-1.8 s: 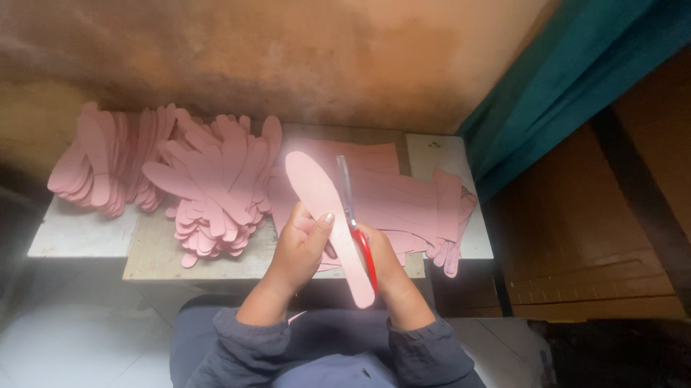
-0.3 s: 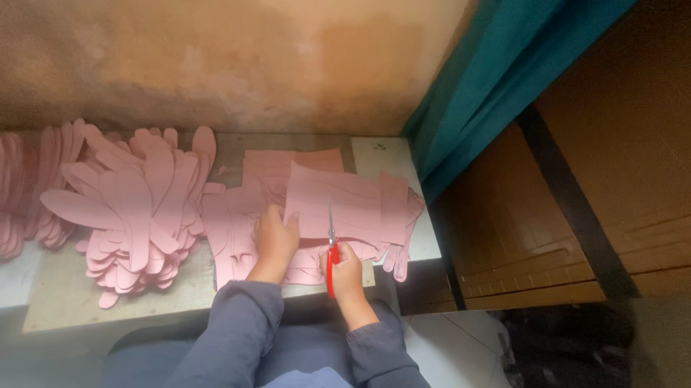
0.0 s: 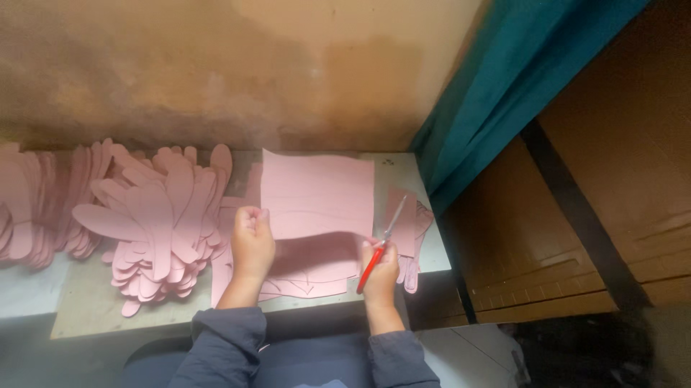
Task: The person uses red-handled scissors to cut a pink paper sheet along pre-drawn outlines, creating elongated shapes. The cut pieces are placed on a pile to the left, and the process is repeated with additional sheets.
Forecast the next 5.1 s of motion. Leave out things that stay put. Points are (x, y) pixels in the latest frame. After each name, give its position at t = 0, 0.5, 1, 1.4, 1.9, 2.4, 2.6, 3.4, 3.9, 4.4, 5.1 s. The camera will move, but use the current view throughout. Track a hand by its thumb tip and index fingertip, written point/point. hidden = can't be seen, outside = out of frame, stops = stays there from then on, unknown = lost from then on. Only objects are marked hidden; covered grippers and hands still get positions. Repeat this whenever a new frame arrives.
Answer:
red-handled scissors: (382, 244) (398, 233) (391, 225) (400, 218) (399, 217) (378, 214) (376, 219) (315, 246) (396, 212) (367, 228) (335, 248)
pink sheet with drawn outlines: (318, 196) (331, 216) (314, 189) (305, 175) (301, 161) (262, 162) (265, 160) (167, 162) (257, 168) (203, 196) (197, 199)
left hand: (265, 211)/(263, 217) (268, 215)/(266, 217) (293, 220)/(293, 213) (296, 224)/(298, 205) (254, 225)/(267, 199) (297, 247)/(305, 240) (292, 232)/(306, 233) (253, 230)/(275, 226) (277, 294)/(296, 249) (258, 256)/(264, 228) (273, 261)/(275, 237)
right hand: (364, 244)/(370, 248) (372, 243)/(382, 231) (356, 234)/(361, 224) (359, 220)/(367, 205) (357, 222)/(367, 217) (330, 224)/(339, 220) (335, 229)/(339, 226) (300, 262)/(290, 260) (353, 217)/(357, 215) (330, 249)/(338, 237) (319, 263)/(310, 258)

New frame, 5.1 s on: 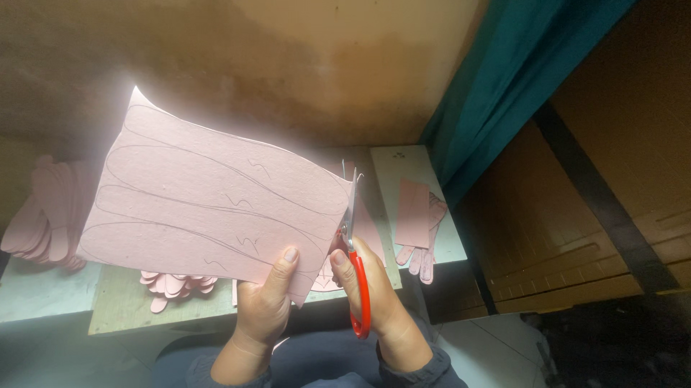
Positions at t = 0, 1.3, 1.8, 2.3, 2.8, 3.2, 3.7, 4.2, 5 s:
red-handled scissors: (349, 239) (355, 243) (365, 243) (363, 250) (366, 251) (365, 251) (362, 254) stops
pink sheet with drawn outlines: (216, 197) (224, 222) (228, 207) (231, 205) (233, 201) (232, 199) (227, 200) (230, 203) (244, 204)
left hand: (290, 254)/(291, 232) (301, 265)/(299, 239) (300, 261)/(303, 241) (288, 265)/(292, 236) (291, 261)/(298, 237) (290, 260)/(297, 238) (284, 263)/(290, 238) (280, 269)/(289, 247) (282, 268)/(289, 241)
right hand: (334, 254)/(325, 250) (346, 252)/(344, 273) (355, 254)/(356, 272) (356, 269)/(360, 281) (359, 270)/(357, 277) (356, 267)/(361, 281) (352, 265)/(359, 283) (349, 268)/(356, 286) (349, 268)/(362, 289)

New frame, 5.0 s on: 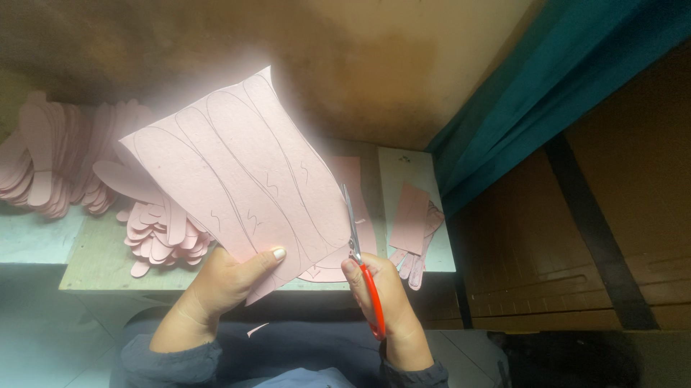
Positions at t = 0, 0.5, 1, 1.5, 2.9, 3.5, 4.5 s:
red-handled scissors: (356, 252) (362, 244) (362, 249) (345, 262) (351, 267) stops
pink sheet with drawn outlines: (248, 181) (265, 189) (279, 214) (265, 211) stops
left hand: (277, 252)/(288, 226) (285, 257)/(293, 233) (263, 227)/(269, 206) (248, 229)/(252, 199) (254, 231)/(254, 202) stops
right hand: (343, 263)/(351, 286) (353, 254)/(353, 278) (331, 266)/(333, 265) (332, 283)/(337, 290) (342, 273)/(343, 296) (341, 281)/(347, 299) (345, 287)/(353, 302)

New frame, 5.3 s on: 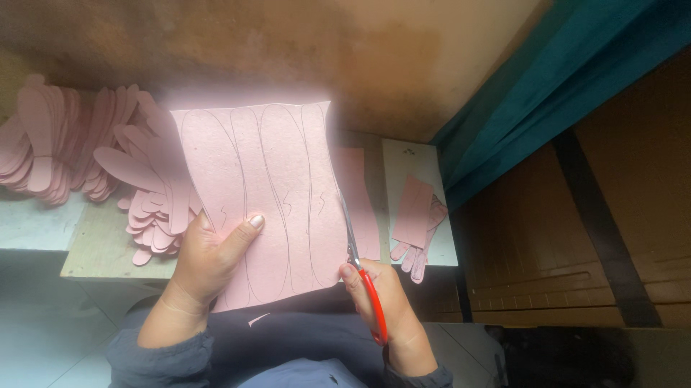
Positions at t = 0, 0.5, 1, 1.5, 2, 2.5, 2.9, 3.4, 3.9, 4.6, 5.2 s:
red-handled scissors: (355, 260) (359, 261) (357, 261) (355, 262) (363, 260) (361, 257) (356, 263) (357, 258) (363, 260) (361, 260) (369, 265)
pink sheet with drawn outlines: (263, 203) (276, 217) (273, 216) (271, 219) (286, 228) (285, 229) (286, 235) (292, 240) (293, 243) (290, 243) (301, 252)
left hand: (258, 222)/(257, 191) (266, 236)/(271, 208) (265, 236)/(268, 204) (264, 235)/(267, 206) (276, 243)/(281, 211) (278, 240)/(282, 211) (266, 243)/(279, 219) (276, 247)/(288, 222) (281, 251)/(290, 224) (277, 251)/(287, 225) (287, 257)/(296, 233)
right hand: (342, 267)/(347, 291) (350, 266)/(354, 292) (344, 264)/(351, 293) (341, 265)/(353, 293) (352, 260)/(353, 287) (348, 253)/(351, 287) (350, 290)/(341, 297) (330, 272)/(331, 264) (344, 263)/(336, 269) stops

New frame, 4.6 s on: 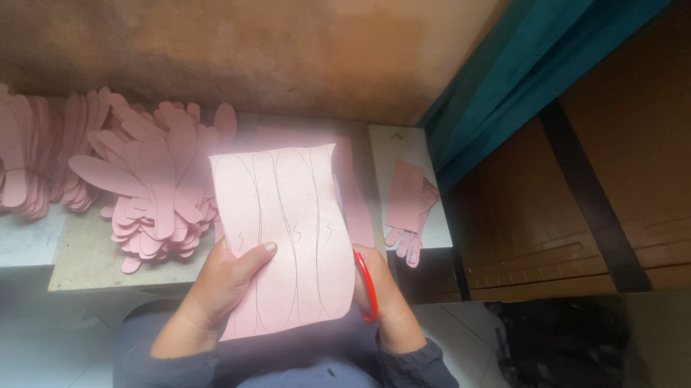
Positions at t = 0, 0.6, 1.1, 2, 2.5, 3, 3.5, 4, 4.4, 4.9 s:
red-handled scissors: (355, 250) (364, 254) (366, 269) (369, 256) (371, 249) (366, 249) stops
pink sheet with drawn outlines: (282, 239) (294, 247) (292, 245) (302, 252) (311, 267) stops
left hand: (269, 248)/(277, 221) (280, 253)/(287, 228) (280, 250)/(286, 225) (288, 256)/(297, 233) (294, 270)/(307, 245) (290, 268)/(299, 242) stops
right hand: (334, 255)/(328, 257) (340, 257)/(333, 259) (338, 256)/(328, 256) (340, 250)/(334, 244) (338, 257)/(335, 238) (338, 259)/(333, 249) stops

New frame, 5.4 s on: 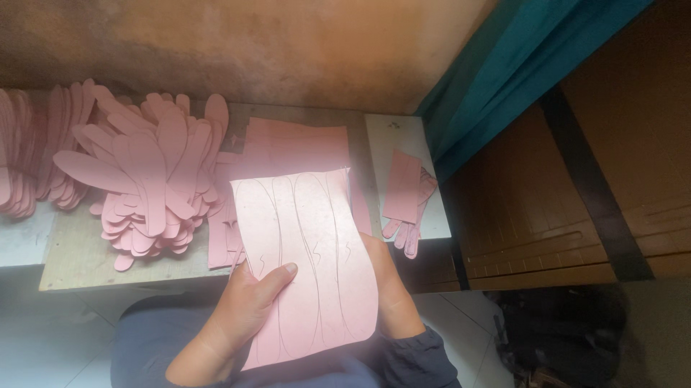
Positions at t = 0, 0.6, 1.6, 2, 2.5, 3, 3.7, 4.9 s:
red-handled scissors: hidden hidden (352, 251) (367, 248) (364, 248) (362, 240) (344, 248) (355, 249)
pink sheet with drawn outlines: (304, 266) (302, 264) (300, 272) (315, 293) (306, 295) (308, 296) (293, 306) (299, 321)
left hand: (290, 268)/(297, 244) (289, 267)/(295, 243) (284, 219)/(271, 194) (303, 206)/(305, 209) (314, 193)/(304, 194) (310, 180)/(299, 184) (297, 189)/(287, 195) (316, 214)/(313, 216)
right hand: (336, 248)/(330, 246) (333, 247)/(327, 244) (327, 263)/(337, 262) (366, 280)/(346, 253) (349, 277)/(334, 259) (336, 267)/(334, 260) (326, 270)/(327, 272) (359, 264)/(351, 267)

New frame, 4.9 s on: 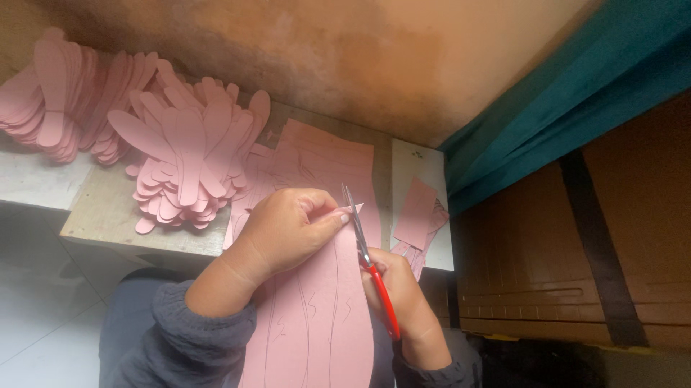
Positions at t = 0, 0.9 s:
red-handled scissors: (365, 259) (384, 254)
pink sheet with drawn outlines: (308, 313) (291, 309)
right hand: (366, 274)/(358, 276) (376, 268)/(381, 276)

